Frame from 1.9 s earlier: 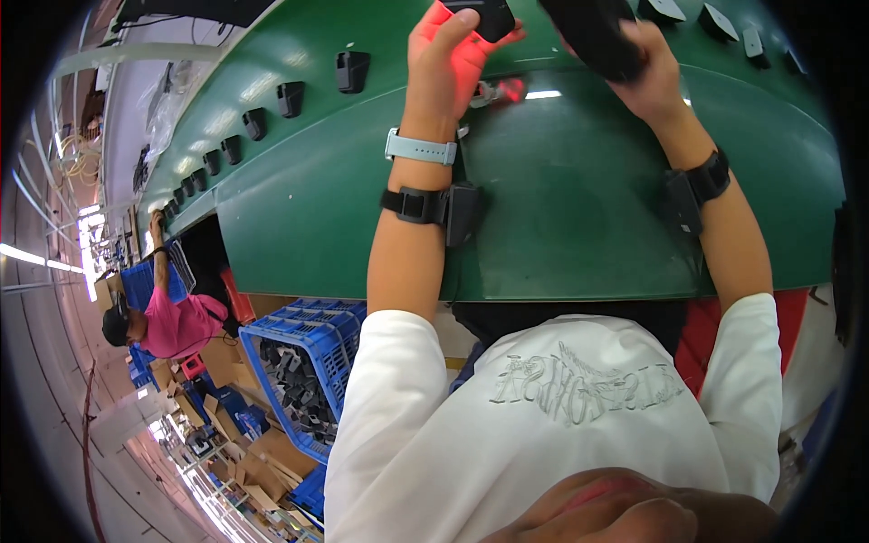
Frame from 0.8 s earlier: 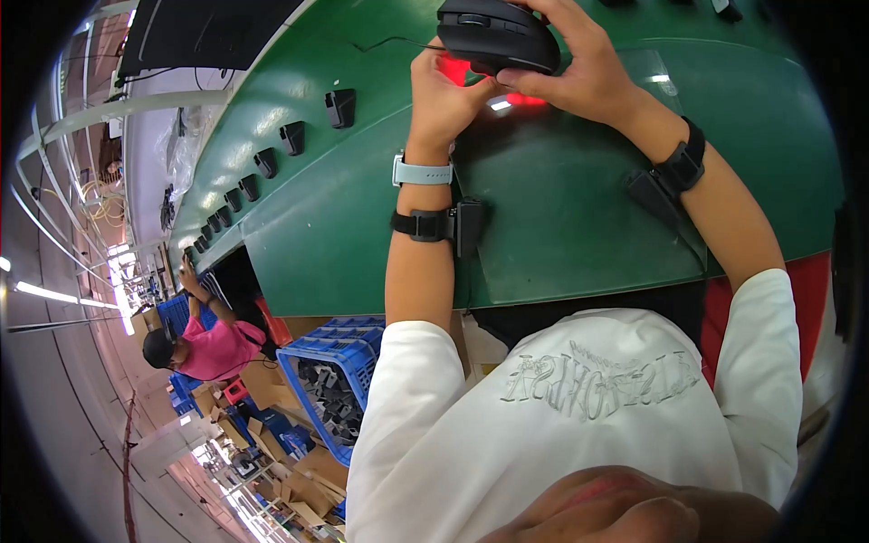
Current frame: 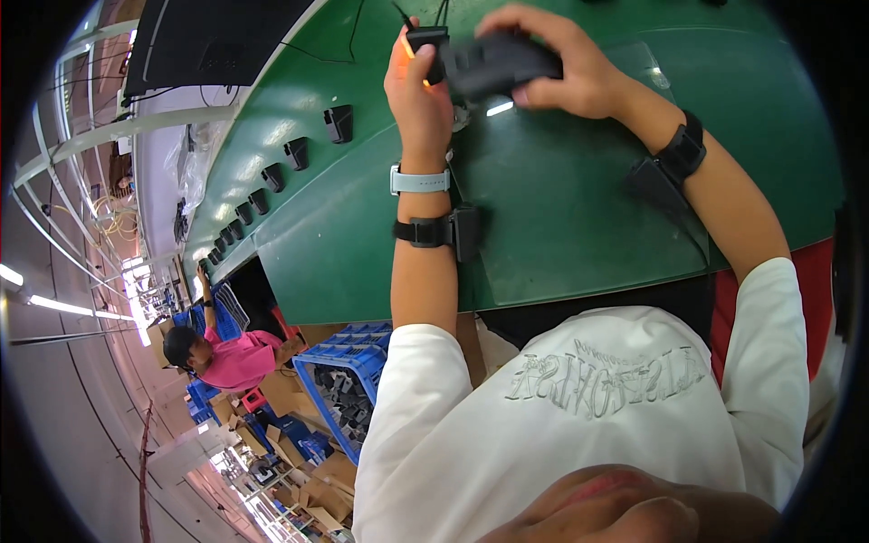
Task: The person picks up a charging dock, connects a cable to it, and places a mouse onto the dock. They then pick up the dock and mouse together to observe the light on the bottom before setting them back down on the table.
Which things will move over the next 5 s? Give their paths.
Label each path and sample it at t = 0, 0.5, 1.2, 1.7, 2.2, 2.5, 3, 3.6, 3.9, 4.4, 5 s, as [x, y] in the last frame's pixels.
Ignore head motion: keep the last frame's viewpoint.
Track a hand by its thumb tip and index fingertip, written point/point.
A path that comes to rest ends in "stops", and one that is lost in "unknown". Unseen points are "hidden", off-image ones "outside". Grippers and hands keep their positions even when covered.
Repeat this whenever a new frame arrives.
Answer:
black wireless mouse: [500, 65] [518, 154] [518, 154] [518, 154] [518, 154] [518, 154] [518, 154] [518, 154] [518, 154] [518, 154] [522, 106]
black charging dock with white base: [429, 52] [442, 56] [451, 72] [451, 75] [387, 68] [378, 79] [364, 98] stops
black charging dock with white base: outside outside outside outside outside outside outside [455, 62] [457, 63] [463, 61] [408, 49]
thin black charging cable: [350, 54] [350, 54] [431, 22] [426, 36] [451, 24] [462, 27] [471, 34] [446, 27] [441, 28] [422, 33] [397, 12]
left hand: [447, 50]/[423, 20] [466, 56]/[436, 45] [484, 80]/[464, 56] [491, 86]/[468, 50] [400, 72]/[387, 67] [395, 43]/[364, 42] outside [477, 83]/[450, 42] [481, 86]/[452, 45] [488, 74]/[454, 36] [403, 47]/[422, 26]
right hand: [525, 101]/[491, 45] [518, 115]/[502, 84] [509, 54]/[498, 36] [514, 56]/[506, 44] [495, 70]/[501, 66] [497, 80]/[501, 85] [499, 81]/[500, 87] [493, 52]/[499, 57] [497, 57]/[504, 61] [496, 51]/[494, 39] [554, 110]/[502, 81]

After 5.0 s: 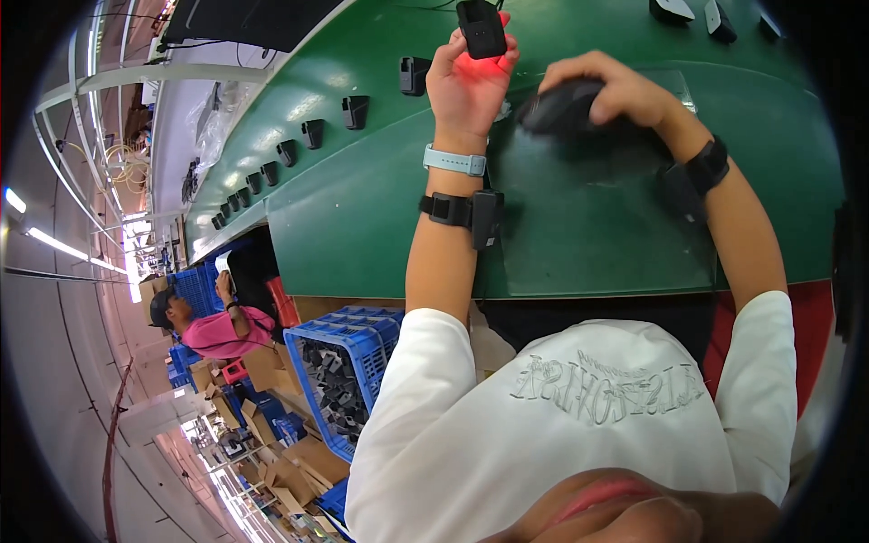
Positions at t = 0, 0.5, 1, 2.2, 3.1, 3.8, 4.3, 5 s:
black wireless mouse: [563, 107] [568, 34] [563, 24] [546, 65] [561, 133] stops
black charging dock with white base: [481, 29] [523, 36] [536, 43] [472, 31] [496, 58] [514, 61] [519, 57] [509, 58]
thin black charging cable: [432, 7] [432, 7] [432, 7] [432, 7] [432, 7] [480, 14] [496, 8] [488, 21]
left hand: [464, 32]/[483, 17] [552, 68]/[524, 64] [551, 74]/[522, 45] [444, 47]/[454, 34] [488, 59]/[484, 47] [524, 71]/[516, 54] [527, 71]/[516, 48] [504, 83]/[498, 48]
right hand: [592, 116]/[547, 82] [586, 20]/outside [564, 43]/outside [538, 104]/[525, 45] [544, 49]/[546, 26] [543, 53]/[539, 42] [556, 60]/[549, 48] [533, 66]/[530, 58]

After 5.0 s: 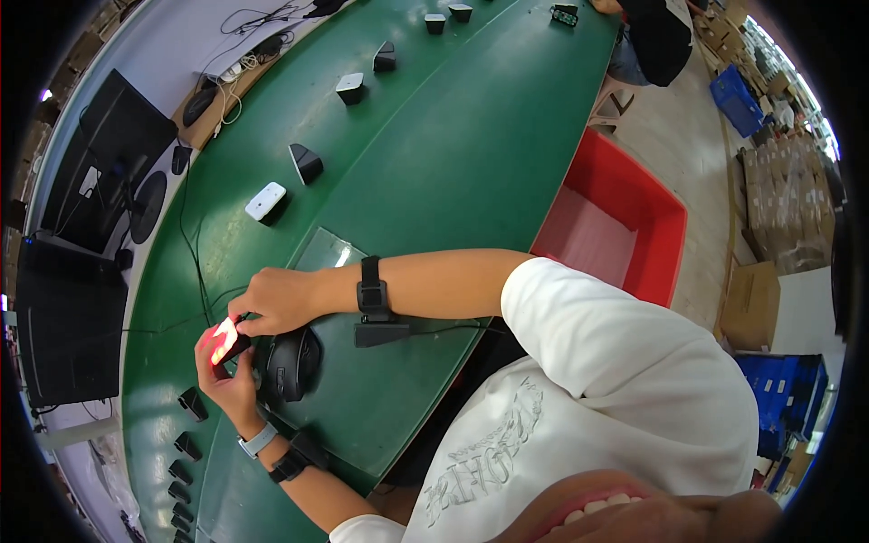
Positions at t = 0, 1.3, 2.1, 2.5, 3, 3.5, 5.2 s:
black wireless mouse: [292, 361] [292, 361] [292, 361] [292, 361] [296, 366] [245, 339] [216, 350]
black charging dock with white base: [228, 341] [188, 413] stops
black charging dock with white base: [267, 204] [260, 213] [224, 342] [226, 349] [196, 359] [197, 355] [239, 357]
thin black charging cable: [204, 312] [149, 340] [201, 312] [186, 307] [166, 300] stops
left hand: [247, 349]/[221, 331] [262, 221]/[248, 192] [244, 343]/[220, 320] [240, 352]/[216, 325] [213, 343]/[193, 344] [193, 363]/[186, 341] [268, 346]/[231, 324]
right hand: [245, 330]/[242, 320] [265, 328]/[259, 325] [244, 305]/[240, 301] [244, 327]/[238, 322] [286, 364]/[238, 342] [267, 346]/[231, 332] [252, 362]/[214, 322]

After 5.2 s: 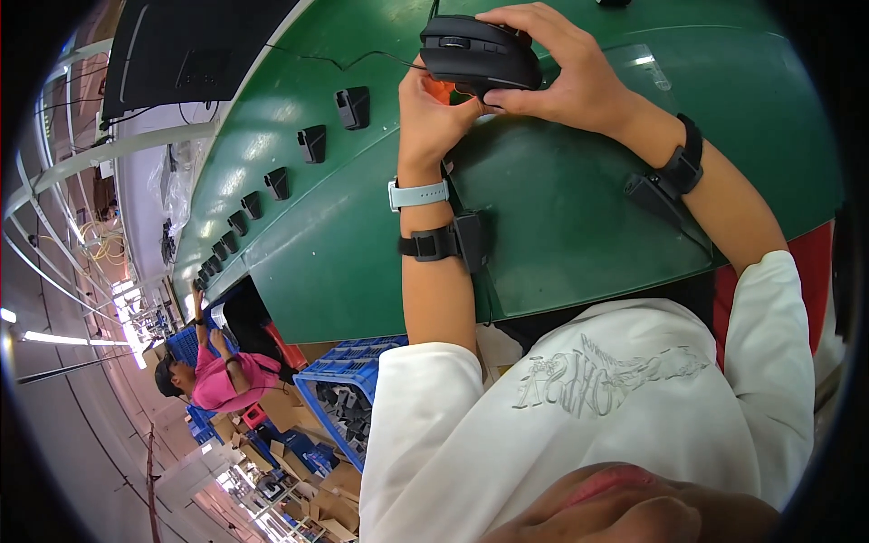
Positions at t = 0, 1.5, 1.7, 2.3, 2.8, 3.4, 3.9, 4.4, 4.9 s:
black wireless mouse: [479, 54] [522, 144] stops
black charging dock with white base: [459, 90] [461, 70] [461, 71] [458, 74] [443, 75] [365, 84] [362, 102] stops
black charging dock with white base: outside outside outside outside outside outside [485, 49] [465, 65] [471, 69]
thin black charging cable: [356, 61] [390, 43] [385, 43] [390, 41] [409, 34] [446, 4] [328, 92] [397, 45] [405, 48]
left hand: [498, 100]/[465, 52] [485, 77]/[468, 53] [485, 79]/[469, 54] [486, 87]/[471, 50] [475, 92]/[456, 55] [374, 65]/[347, 66] [492, 71]/[464, 39] [473, 90]/[460, 48] [485, 86]/[478, 44]
right hand: [500, 101]/[508, 23] [511, 57]/[496, 36] [512, 58]/[498, 37] [514, 62]/[504, 47] [503, 62]/[500, 53] outside [509, 72]/[519, 55] [509, 57]/[520, 64] [507, 63]/[517, 68]

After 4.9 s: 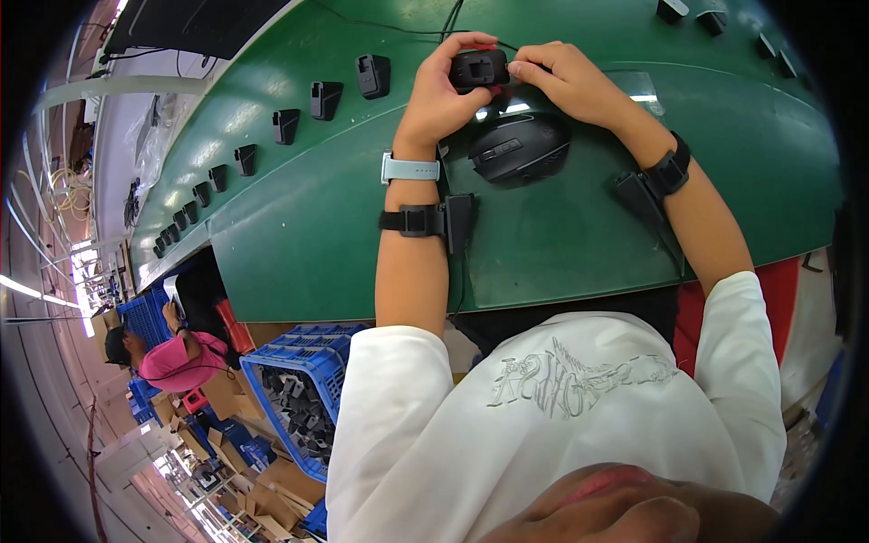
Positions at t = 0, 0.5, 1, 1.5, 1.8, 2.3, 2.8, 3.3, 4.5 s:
black wireless mouse: [520, 148] [512, 148] [534, 48] [540, 21] [510, 21] [522, 21] [515, 21] [509, 23] [502, 140]
black charging dock with white base: [478, 69] [425, 50] [464, 55] [513, 41] [514, 48] [503, 44] [488, 48] [485, 48] [460, 54]
thin black charging cable: [428, 33] [434, 21] [441, 6] outside stops
left hand: [491, 86]/[494, 46] [447, 36]/[447, 30] [464, 43]/[459, 14] [511, 62]/[469, 19] [470, 72]/[442, 35] [469, 70]/[440, 37] [456, 73]/[436, 37] [451, 69]/[433, 38] [412, 56]/[409, 45]
right hand: [516, 69]/[524, 77] [546, 169]/[493, 109] [557, 41]/outside [538, 46]/outside [500, 63]/[506, 2] [508, 71]/outside [501, 77]/outside [497, 76]/outside [515, 164]/[491, 124]

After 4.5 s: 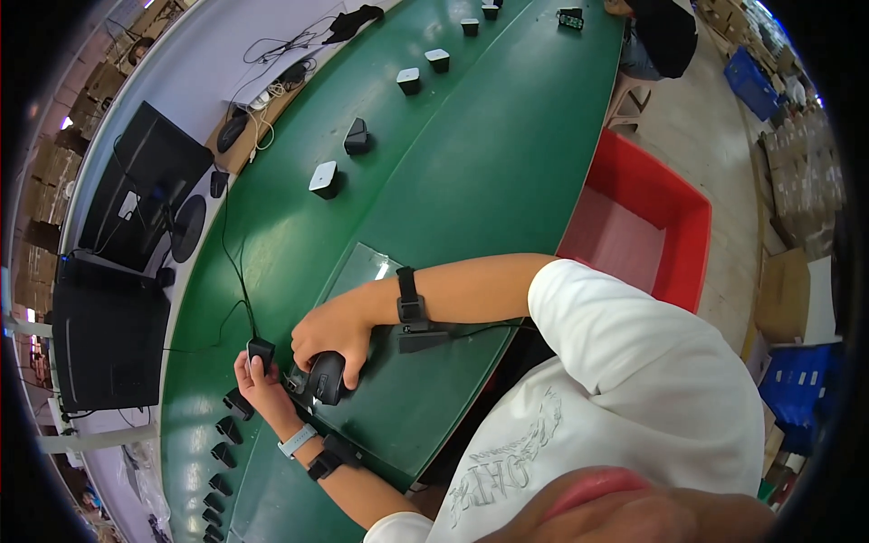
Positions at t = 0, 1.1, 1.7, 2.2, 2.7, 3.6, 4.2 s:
black charging dock with white base: [259, 356] [283, 355] [281, 353] [283, 351] stops
thin black charging cable: [221, 326] [231, 334] [234, 330] [235, 326] [237, 324] [221, 355] [224, 363]
left hand: [251, 359]/[244, 351] [282, 354]/[277, 346] [276, 348]/[273, 341] [282, 350]/[274, 344] [284, 350]/[275, 345] [292, 344]/[278, 337] [295, 343]/[282, 336]
right hand: [350, 379]/[318, 369] [295, 344]/[300, 331] [292, 339]/[296, 328] [291, 334]/[291, 326] [291, 335]/[291, 326] [296, 326]/[287, 320] [301, 325]/[290, 318]

